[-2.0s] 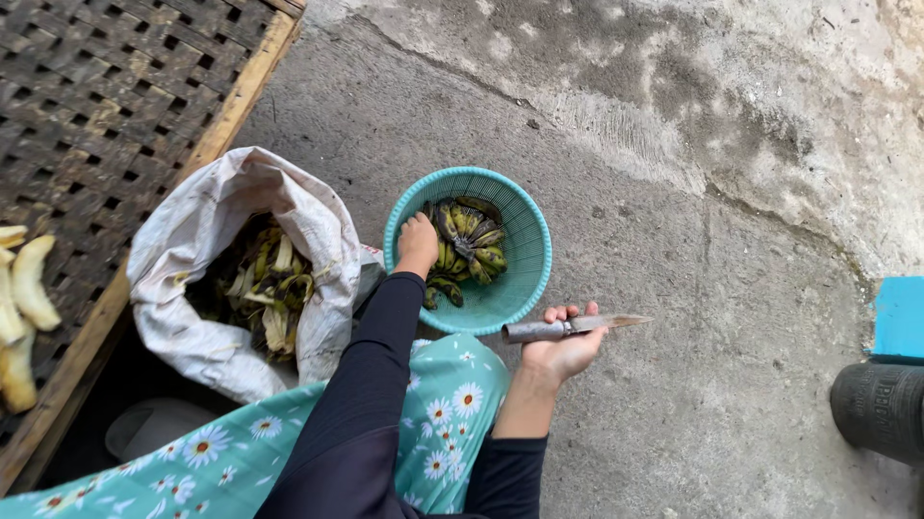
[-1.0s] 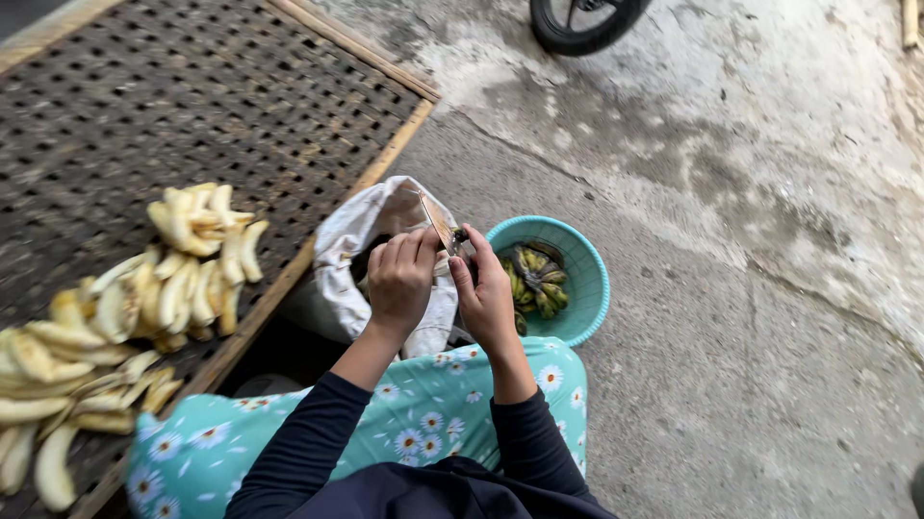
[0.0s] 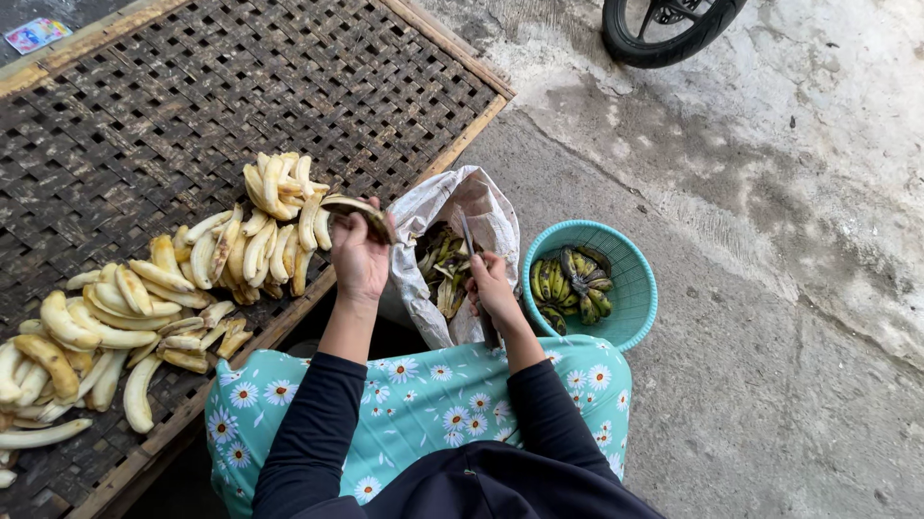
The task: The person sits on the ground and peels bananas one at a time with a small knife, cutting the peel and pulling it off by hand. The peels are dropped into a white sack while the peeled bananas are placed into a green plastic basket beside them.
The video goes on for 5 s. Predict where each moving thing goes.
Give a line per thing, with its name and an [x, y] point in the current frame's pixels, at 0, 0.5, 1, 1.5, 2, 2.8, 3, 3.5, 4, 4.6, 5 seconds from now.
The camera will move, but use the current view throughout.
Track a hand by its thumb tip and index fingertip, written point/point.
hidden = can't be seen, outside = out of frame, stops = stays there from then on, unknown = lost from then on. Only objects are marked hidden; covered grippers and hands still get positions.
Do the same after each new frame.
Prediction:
small knife: [474, 255] [431, 263] [501, 248] [480, 253] [465, 255] [501, 248] [494, 253] [503, 258] [467, 258] [511, 255] [513, 248]
small banana: [360, 212] [416, 251] [454, 258] [428, 241] [428, 241] [452, 269] [457, 300] [402, 263] [406, 261] [412, 277] [400, 266]
left hand: [355, 215]/[352, 198] [419, 239]/[423, 234] [444, 263]/[463, 243] [431, 248]/[448, 227] [428, 250]/[441, 235] [447, 260]/[476, 260] [452, 277]/[486, 281] [378, 224]/[400, 229] [389, 212]/[429, 205] [411, 232]/[432, 244] [372, 237]/[387, 233]
right hand: [476, 259]/[481, 257] [440, 284]/[442, 242] [498, 229]/[488, 219] [480, 241]/[471, 229] [443, 262]/[444, 251] [485, 256]/[479, 257] [486, 271]/[482, 274] [491, 247]/[490, 220] [449, 270]/[456, 228] [501, 255]/[502, 238] [509, 245]/[498, 230]

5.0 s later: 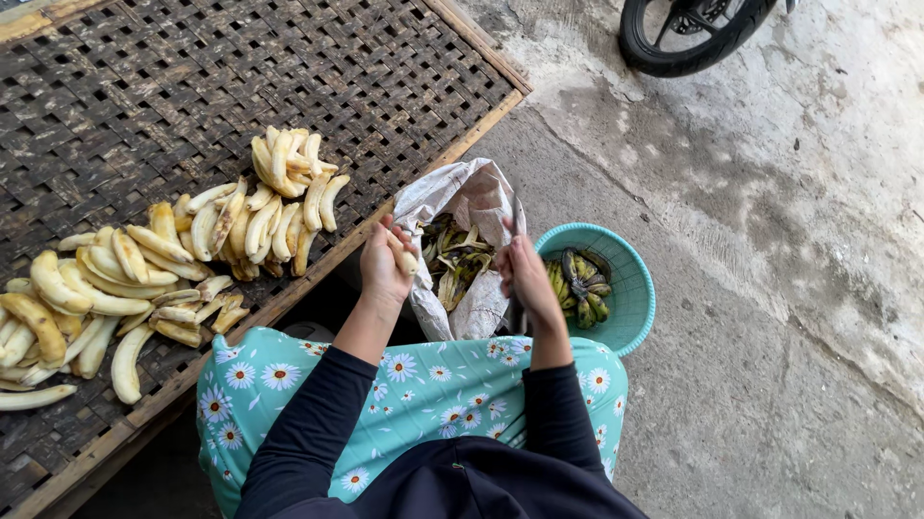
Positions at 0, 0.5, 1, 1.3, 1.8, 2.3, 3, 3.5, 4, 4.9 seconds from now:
small knife: [517, 245] [416, 290] [416, 292] [418, 296] [430, 304] [465, 276] [511, 238] [687, 362] [650, 362] [610, 297]
small banana: [401, 254] [387, 248] [384, 242] [390, 246] [410, 258] [424, 265] [381, 192] [357, 212] stops
left hand: [374, 222]/[389, 219] [351, 210]/[374, 204] [356, 205]/[375, 198] [360, 206]/[378, 203] [382, 222]/[398, 218] [400, 229]/[418, 224] [388, 201]/[377, 189] [536, 214]/[537, 196] [583, 280]/[588, 273] [593, 271]/[587, 242]
right hand: [514, 242]/[503, 226] [429, 295]/[415, 261] [427, 297]/[412, 265] [426, 294]/[413, 261] [429, 288]/[418, 257] [434, 290]/[424, 253] [510, 256]/[539, 216] [721, 362]/[719, 354] [679, 364]/[675, 351] [628, 282]/[627, 263]

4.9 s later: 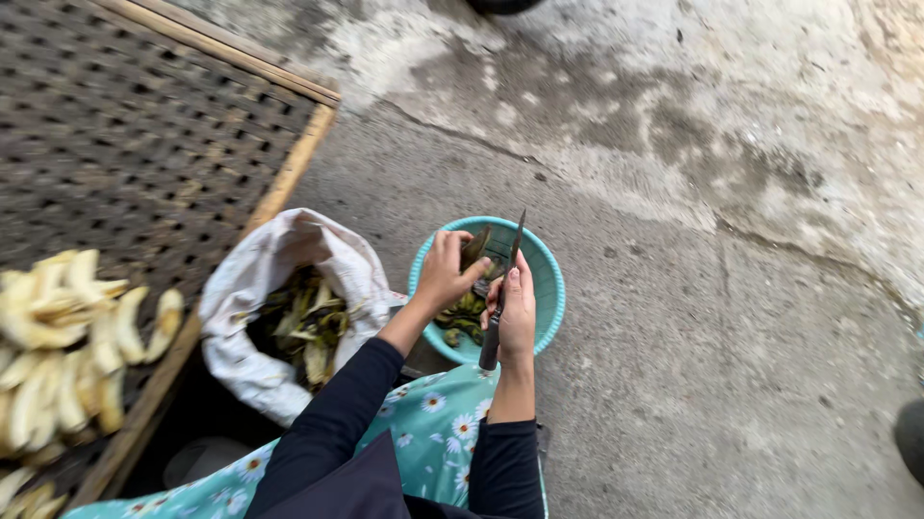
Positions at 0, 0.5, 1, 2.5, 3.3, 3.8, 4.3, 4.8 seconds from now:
small knife: [504, 291] [318, 310] [340, 310] [354, 315] [311, 324] [298, 332] [331, 337] [390, 273]
small banana: [474, 248] [246, 290] [281, 308] [292, 305] [267, 315] [267, 329] [291, 340] [308, 351]
left hand: [485, 264]/[468, 235] [290, 310]/[292, 291] [285, 317]/[285, 290] [273, 316]/[288, 285] [259, 304]/[272, 292] [256, 313]/[294, 317] [263, 319]/[294, 323] [305, 353]/[328, 344]
right hand: [514, 271]/[512, 246] [332, 329]/[325, 279] [338, 283]/[337, 313] [342, 294]/[328, 260] [294, 359]/[299, 327] [301, 350]/[297, 334] [318, 348]/[313, 341] [367, 285]/[368, 281]

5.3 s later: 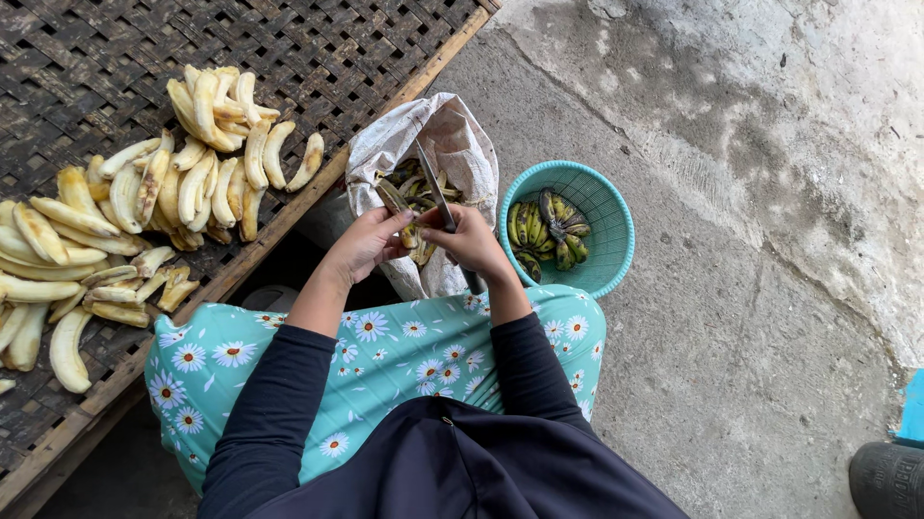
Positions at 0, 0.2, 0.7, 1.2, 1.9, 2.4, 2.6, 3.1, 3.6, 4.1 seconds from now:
small knife: [446, 216] [471, 216] [451, 204] [453, 201] [455, 215] [464, 207] [533, 177] [498, 185] [379, 251] [375, 246]
small banana: [399, 213] [417, 237] [414, 216] [422, 220] [387, 194] [398, 200] [411, 206] [354, 180] [342, 208] [342, 208]
left hand: [409, 213]/[416, 218] [423, 241]/[428, 247] [434, 229]/[422, 209] [417, 213]/[424, 212] [392, 194]/[398, 177] [410, 204]/[414, 200] [409, 226]/[419, 211] [318, 162]/[322, 139] [305, 184]/[333, 166] [315, 181]/[336, 165]
right hand: [423, 233]/[421, 227] [447, 205]/[447, 203] [430, 212]/[425, 204] [431, 215]/[435, 214] [421, 227]/[431, 207] [444, 201]/[444, 193] [505, 175]/[504, 171] [474, 181]/[480, 164] [390, 268]/[374, 228] [394, 265]/[374, 230]

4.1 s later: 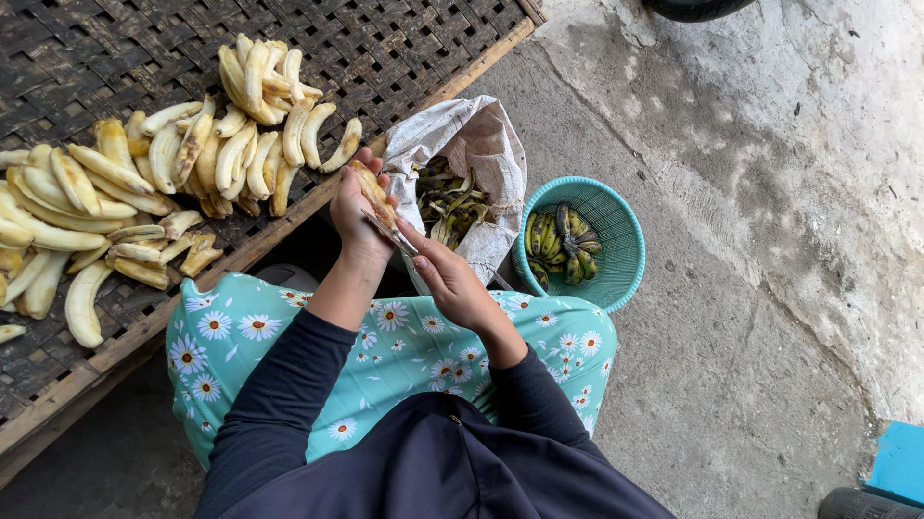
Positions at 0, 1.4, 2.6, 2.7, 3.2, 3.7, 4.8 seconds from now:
small knife: [400, 239] [477, 191] [629, 302] [629, 296] [614, 272] [505, 207] [454, 202]
small banana: [375, 198] [397, 198] [343, 146] stops
small banana: hidden hidden hidden hidden [581, 241] [480, 202] [427, 214]
left hand: [344, 167]/[366, 154] [414, 179]/[409, 169] [539, 243]/[548, 236] [537, 253]/[540, 240] [590, 218]/[605, 230] [471, 182]/[491, 190] [426, 217]/[426, 203]
right hand: [416, 260]/[401, 223] [475, 215]/[489, 169] [648, 295]/[655, 290] [647, 292]/[653, 286] [632, 263]/[639, 257] [501, 234]/[526, 185] [453, 217]/[459, 212]

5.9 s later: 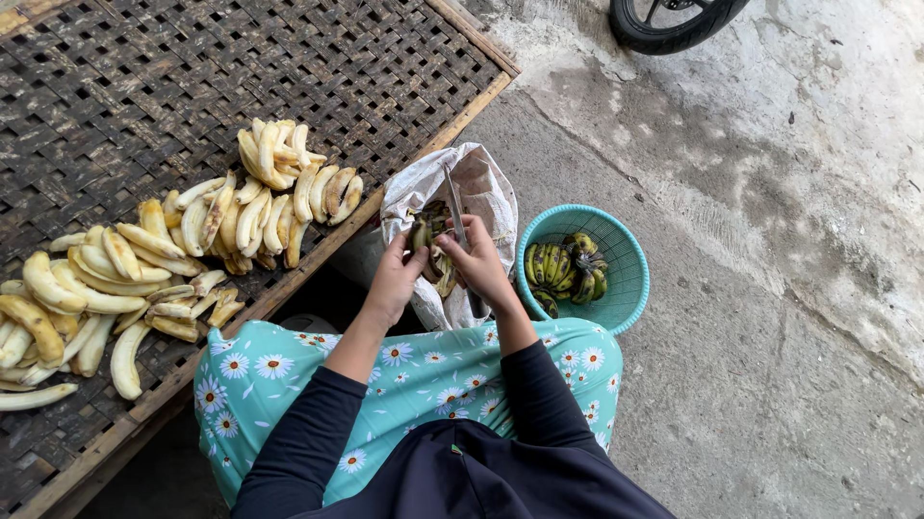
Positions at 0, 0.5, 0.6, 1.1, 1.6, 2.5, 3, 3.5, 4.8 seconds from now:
small knife: [461, 231] [466, 233] [472, 238] [467, 243] [477, 238] [457, 238] [529, 232] [405, 275] hidden
small banana: [423, 242] [430, 244] [418, 241] [415, 240] [430, 241] [436, 244] [383, 231] [372, 246] [402, 263]
left hand: [423, 247]/[427, 232] [433, 251]/[433, 242] [412, 238]/[424, 234] [432, 245]/[412, 230] [440, 243]/[436, 226] [437, 253]/[435, 232] [349, 220]/[364, 218] [338, 225]/[354, 214] [385, 234]/[393, 232]
right hand: [442, 239]/[449, 226] [449, 241]/[443, 241] [453, 240]/[445, 241] [438, 249]/[441, 230] [459, 233]/[455, 233] [444, 244]/[445, 233] [517, 212]/[511, 213] [409, 287]/[398, 252] [413, 281]/[405, 246]

